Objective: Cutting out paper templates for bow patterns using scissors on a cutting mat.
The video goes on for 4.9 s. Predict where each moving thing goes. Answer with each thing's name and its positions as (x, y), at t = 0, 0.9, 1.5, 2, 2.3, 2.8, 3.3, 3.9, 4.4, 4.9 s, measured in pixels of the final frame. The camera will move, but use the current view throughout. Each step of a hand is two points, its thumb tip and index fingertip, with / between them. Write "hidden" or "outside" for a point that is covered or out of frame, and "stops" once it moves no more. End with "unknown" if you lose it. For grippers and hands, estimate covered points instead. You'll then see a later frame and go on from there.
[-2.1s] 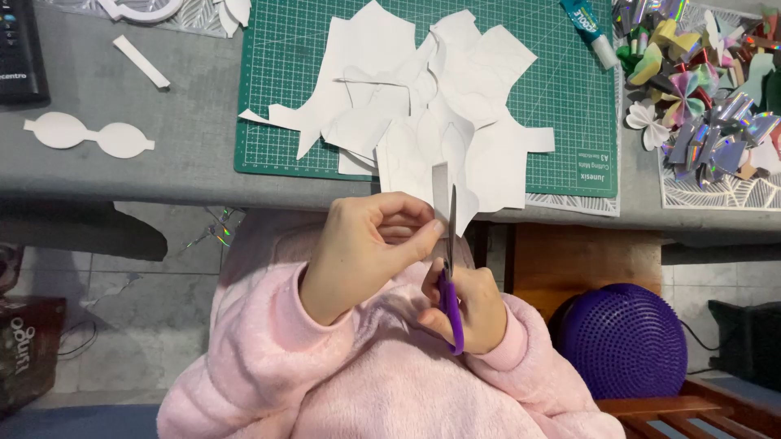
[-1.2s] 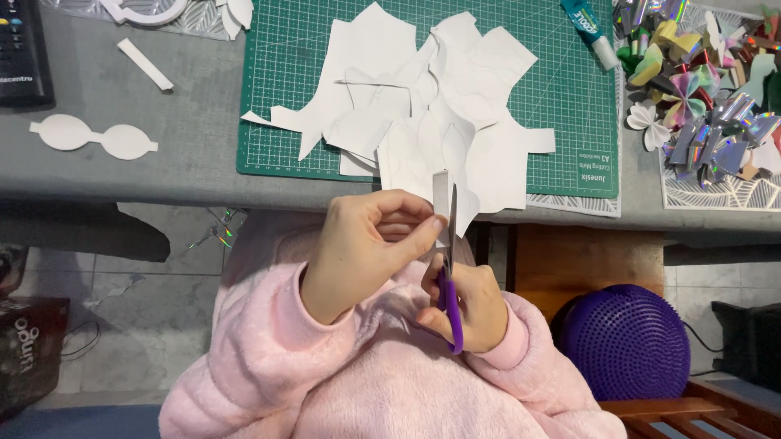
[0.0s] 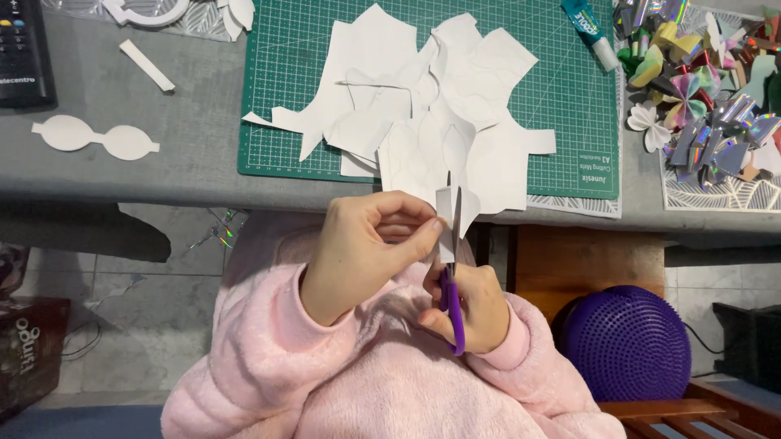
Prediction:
purple-handled scissors: (451, 271) (449, 268) (450, 267) (451, 271) (452, 268) (451, 271) (422, 298) (479, 287) (531, 244) (502, 215)
narrow white paper strip: (445, 226) (444, 234) (444, 235) (446, 251) (446, 250) (444, 263) (411, 294) (128, 46) (140, 53) (140, 53)
left hand: (436, 228)/(436, 220) (433, 224)/(436, 214) (437, 223)/(436, 216) (436, 231)/(442, 222) (438, 230)/(438, 222) (438, 243)/(440, 234) (401, 279)/(402, 266) (111, 38)/(97, 33) (371, 188)/(343, 203) (414, 212)/(422, 225)
right hand: (418, 320)/(437, 296) (416, 320)/(435, 292) (413, 313)/(438, 297) (418, 320)/(434, 289) (418, 316)/(439, 296) (418, 315)/(431, 290) (397, 349)/(415, 320) (442, 337)/(451, 313) (486, 257)/(488, 256) (463, 226)/(467, 222)

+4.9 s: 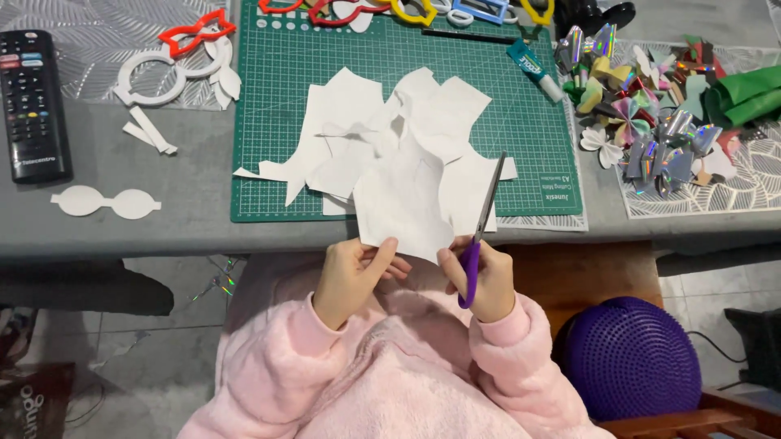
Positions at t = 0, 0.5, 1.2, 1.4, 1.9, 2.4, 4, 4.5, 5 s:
purple-handled scissors: (476, 238) (462, 243) (421, 312) (422, 312) (426, 314) (427, 313) (434, 300) (439, 306) (433, 300)
white paper sheet with traced bow outlines: (400, 198) (366, 215) (343, 221) (345, 227) (350, 226) (351, 227) (339, 241) (333, 240) (324, 238)
left hand: (394, 243)/(404, 255) (412, 273)/(422, 251) (401, 274)/(400, 256) (401, 277)/(400, 260) (402, 282)/(405, 270) (405, 282)/(404, 262) (395, 315)/(411, 288) unknown
right hand: (442, 252)/(446, 248) (430, 265)/(429, 260) (410, 364)/(417, 335) (410, 361)/(418, 335) (413, 365)/(420, 335) (409, 362)/(426, 338) (410, 344)/(415, 321) (419, 304)/(422, 295) (404, 334)/(411, 317)

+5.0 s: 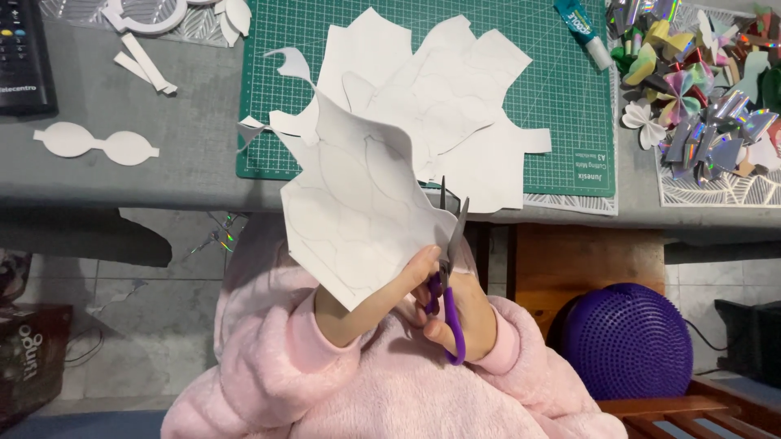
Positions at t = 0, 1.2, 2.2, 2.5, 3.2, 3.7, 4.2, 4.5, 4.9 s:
purple-handled scissors: (445, 274) (444, 276) (441, 284) (442, 285) stops
white paper sheet with traced bow outlines: (360, 210) (367, 208) (370, 207) (370, 205) (381, 211) (388, 212) (389, 216) (395, 222) (394, 222)
left hand: outside/(152, 400) (386, 302)/(421, 260) (358, 323)/(378, 255) (418, 265)/(403, 204) (416, 274)/(413, 216) (420, 273)/(409, 206) (417, 275)/(414, 217) (417, 285)/(421, 239) (414, 287)/(417, 232)
right hand: (413, 308)/(419, 289) (427, 336)/(435, 312) (429, 338)/(438, 317) (429, 341)/(437, 317) (433, 343)/(439, 316) (439, 347)/(441, 317) (436, 347)/(445, 320) stops

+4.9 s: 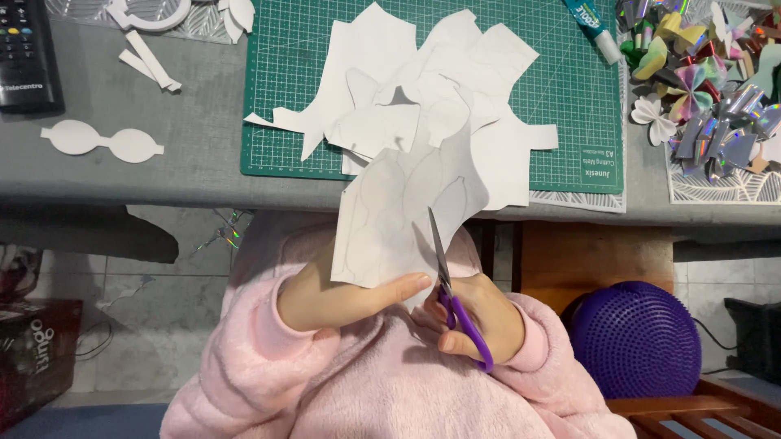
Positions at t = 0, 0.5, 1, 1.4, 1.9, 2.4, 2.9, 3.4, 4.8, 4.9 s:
purple-handled scissors: (447, 289) (446, 289) (445, 286) (457, 276) (458, 266) (462, 260) (464, 260) (478, 246) stops
white paper sheet with traced bow outlines: (397, 219) (395, 219) (396, 220) (409, 214) (413, 221) (414, 224) (414, 222) (428, 225) (427, 236) (428, 236)
left hand: (417, 285)/(420, 230) (416, 287)/(422, 233) (350, 234)/(376, 184) (411, 238)/(406, 212) (411, 245)/(403, 215) (413, 252)/(403, 227) (411, 272)/(410, 236) (427, 251)/(421, 234) (427, 260)/(419, 247) (427, 261)/(420, 248)
right hand: (442, 350)/(450, 321) (438, 349)/(452, 327) (433, 345)/(451, 323) (432, 311)/(421, 291) (433, 306)/(411, 276) (435, 303)/(410, 282) (439, 307)/(423, 295) (425, 286)/(402, 267) (409, 279)/(397, 235) (408, 278)/(396, 234)

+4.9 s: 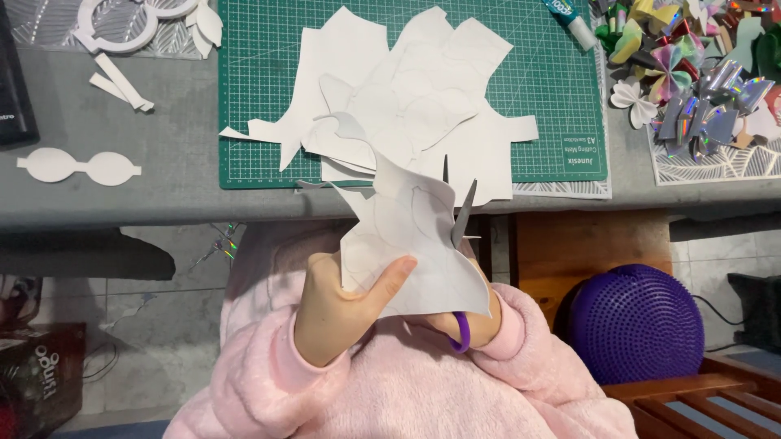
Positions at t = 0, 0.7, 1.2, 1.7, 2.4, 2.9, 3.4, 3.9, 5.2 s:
purple-handled scissors: (458, 244) (457, 249) (454, 253) (450, 259) (446, 270) stops
white paper sheet with traced bow outlines: (408, 241) (405, 247) (404, 251) (400, 257) (390, 264) (387, 266) (391, 260) (389, 264) (385, 280)
left hand: (408, 267)/(402, 254) (404, 269)/(397, 247) (401, 272)/(394, 254) (399, 279)/(395, 263) (386, 283)/(381, 266) (382, 283)/(377, 270) (387, 263)/(384, 250) (386, 265)/(384, 245) (385, 279)/(386, 263)
right hand: (392, 285)/(376, 242) (416, 276)/(406, 249) (405, 290)/(387, 247) (417, 306)/(398, 260) (410, 315)/(390, 257) (427, 313)/(416, 289) (433, 312)/(433, 301) (438, 315)/(440, 302) (439, 318)/(439, 302)

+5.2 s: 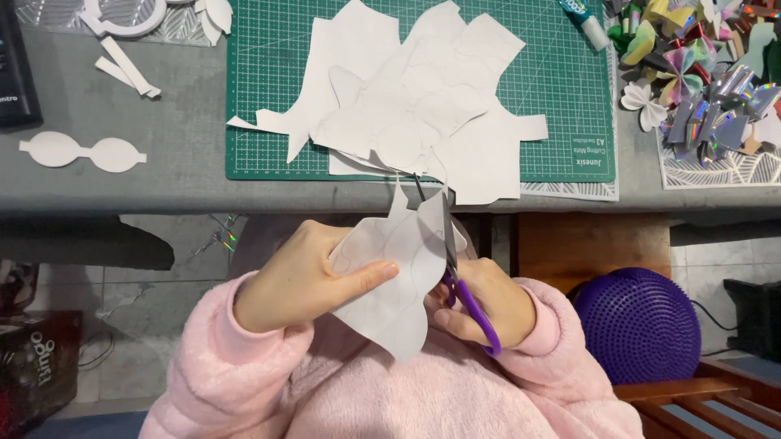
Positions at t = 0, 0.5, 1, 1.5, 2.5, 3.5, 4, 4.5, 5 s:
purple-handled scissors: (453, 268) (454, 270) (456, 273) (457, 260) (457, 253) (458, 276) (459, 277) (455, 237) (433, 253)
white paper sheet with traced bow outlines: (390, 274) (387, 278) (387, 277) (405, 281) (407, 282) (369, 256) (366, 251) (392, 164) (427, 137)
left hand: (391, 273)/(392, 258) (387, 274)/(385, 265) (387, 274)/(387, 264) (404, 282)/(401, 275) (406, 278)/(401, 268) (374, 260)/(400, 176) (374, 250)/(411, 170) (403, 311)/(420, 231) (412, 211)/(407, 219)
right hand: (442, 314)/(442, 298) (445, 314)/(442, 299) (449, 314)/(460, 308) (422, 303)/(403, 273) (423, 298)/(406, 271) (469, 346)/(473, 313) (461, 344)/(475, 315) (440, 286)/(432, 276) (404, 301)/(419, 291)

